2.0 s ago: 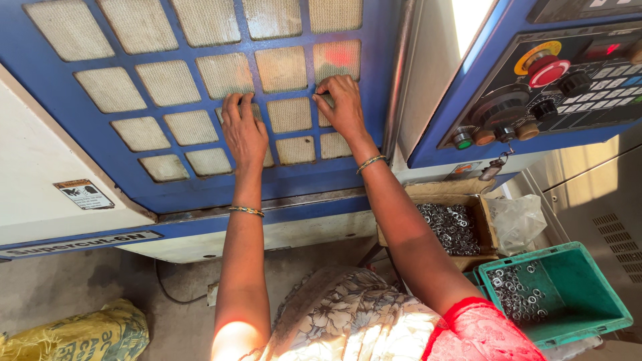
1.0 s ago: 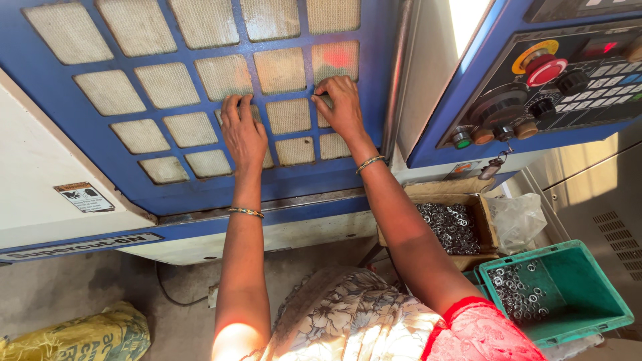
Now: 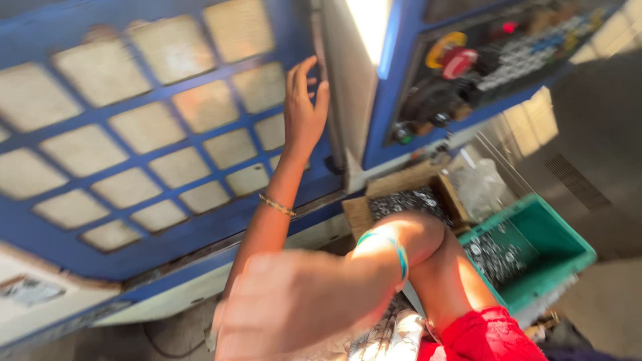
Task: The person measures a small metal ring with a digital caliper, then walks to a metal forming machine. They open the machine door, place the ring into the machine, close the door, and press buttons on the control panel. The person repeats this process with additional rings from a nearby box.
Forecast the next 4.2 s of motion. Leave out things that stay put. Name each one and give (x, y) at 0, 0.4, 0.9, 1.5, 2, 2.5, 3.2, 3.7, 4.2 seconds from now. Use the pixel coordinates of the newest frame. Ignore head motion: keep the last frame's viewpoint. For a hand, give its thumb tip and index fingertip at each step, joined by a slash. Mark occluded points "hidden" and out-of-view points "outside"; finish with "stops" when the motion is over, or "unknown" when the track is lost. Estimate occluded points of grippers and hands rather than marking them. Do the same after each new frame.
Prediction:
blue sliding machine door: (152, 138) (147, 139) (141, 144) (141, 144) (98, 167) (71, 182) (88, 197) (109, 220) (78, 205)
left hand: (318, 86)/(308, 62) (335, 73)/(325, 76) (322, 80)/(310, 77) (266, 100)/(264, 100) (210, 122)/(212, 125) (152, 140)/(151, 136) (55, 172)/(58, 168) (3, 202)/outside (4, 200)/outside
right hand: (272, 348)/(263, 346) (298, 347)/(288, 348) (321, 354)/(308, 340) (318, 335)/(313, 327) (265, 298)/(263, 286) (225, 354)/(223, 343) outside (208, 198)/(208, 198) (166, 162)/(169, 160)

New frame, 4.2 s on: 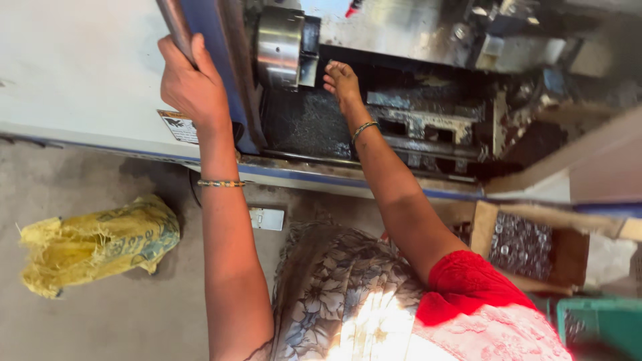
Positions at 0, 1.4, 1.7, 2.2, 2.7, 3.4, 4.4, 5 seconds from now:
blue sliding machine door: (219, 55) (217, 61) (213, 55) (203, 38) (199, 37) (192, 32) (188, 27) (189, 38)
left hand: (197, 34)/(180, 40) (188, 52)/(180, 67) (190, 53)/(180, 67) (185, 55)/(179, 71) (185, 56)/(179, 71) (187, 63)/(178, 77) (174, 68)/(170, 82) (174, 70)/(170, 82)
right hand: (325, 57)/(326, 55) (318, 55)/(318, 59) (317, 55)/(317, 51) (317, 54)/(313, 58) (316, 55)/(314, 60) (320, 81)/(316, 61) (317, 85)/(314, 66) (317, 78)/(313, 58)

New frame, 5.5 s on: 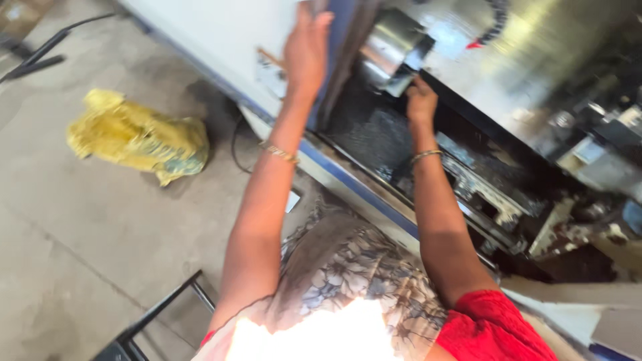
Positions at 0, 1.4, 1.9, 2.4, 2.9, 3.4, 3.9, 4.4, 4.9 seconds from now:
blue sliding machine door: (339, 45) (364, 62) (408, 104) (453, 136) (479, 173) (456, 155) (462, 134) (505, 103) (505, 103)
small shiny metal ring: hidden (507, 311) hidden hidden hidden hidden hidden (495, 279) (472, 218)
left hand: (323, 19)/(308, 6) (457, 162)/(453, 144) (510, 204)/(508, 186) (561, 248)/(559, 225) (594, 276)/(586, 255) (576, 263)/(564, 234) (584, 271)/(578, 245) (499, 261)/(504, 251) (465, 214)/(469, 212)
right hand: (408, 83)/(410, 68) (532, 316)/(537, 299) outside outside outside outside outside (496, 301)/(492, 294) (481, 233)/(478, 217)

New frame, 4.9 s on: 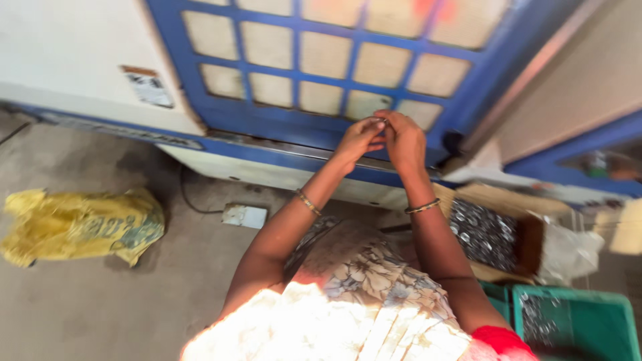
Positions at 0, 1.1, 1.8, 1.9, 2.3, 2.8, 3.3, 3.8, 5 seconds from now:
small shiny metal ring: (383, 122) (282, 52) (294, 39) (298, 42) (354, 10) outside outside outside (375, 12)
left hand: (380, 125)/(385, 124) (276, 51)/(291, 49) (276, 36)/(288, 35) (285, 39)/(275, 26) (311, 53)/(286, 25) (307, 55)/(290, 31) (307, 55)/(292, 31) (307, 55)/(291, 31) (291, 83)/(287, 68)
right hand: (390, 126)/(379, 113) (283, 51)/(280, 37) (296, 44)/(292, 30) (299, 46)/(295, 33) (354, 13)/outside outside outside outside (370, 15)/outside

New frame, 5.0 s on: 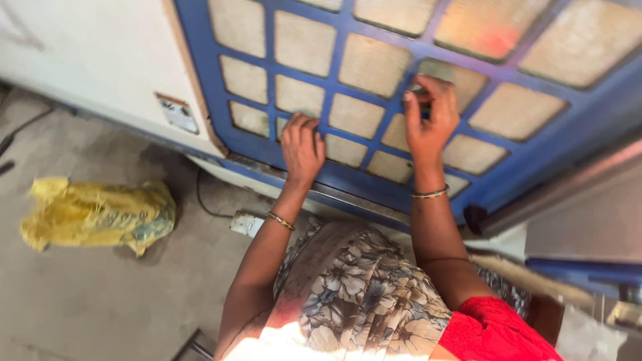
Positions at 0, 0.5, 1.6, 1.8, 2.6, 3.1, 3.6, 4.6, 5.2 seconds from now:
small shiny metal ring: (414, 90) (414, 136) (498, 279) (517, 305) (563, 336) outside outside outside hidden
left hand: (317, 133)/(315, 120) (316, 147)/(310, 124) (478, 278)/(487, 268) (495, 296)/(503, 288) (546, 316)/(548, 318) (578, 347)/(579, 349) outside outside outside
right hand: (409, 91)/(419, 80) (408, 142)/(417, 131) (496, 291)/(514, 284) (516, 326)/(542, 318) (568, 352)/(592, 347) outside outside outside outside

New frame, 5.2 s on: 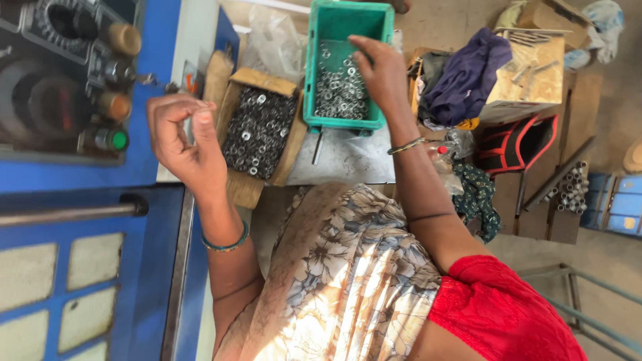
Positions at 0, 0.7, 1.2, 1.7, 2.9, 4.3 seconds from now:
left hand: (203, 103)/(199, 109) outside outside outside outside (96, 171)/(106, 163)
right hand: (356, 54)/(352, 37) (251, 132)/(241, 119) (264, 157)/(248, 145) (259, 140)/(251, 139) (261, 127)/(252, 127) (254, 125)/(250, 126)

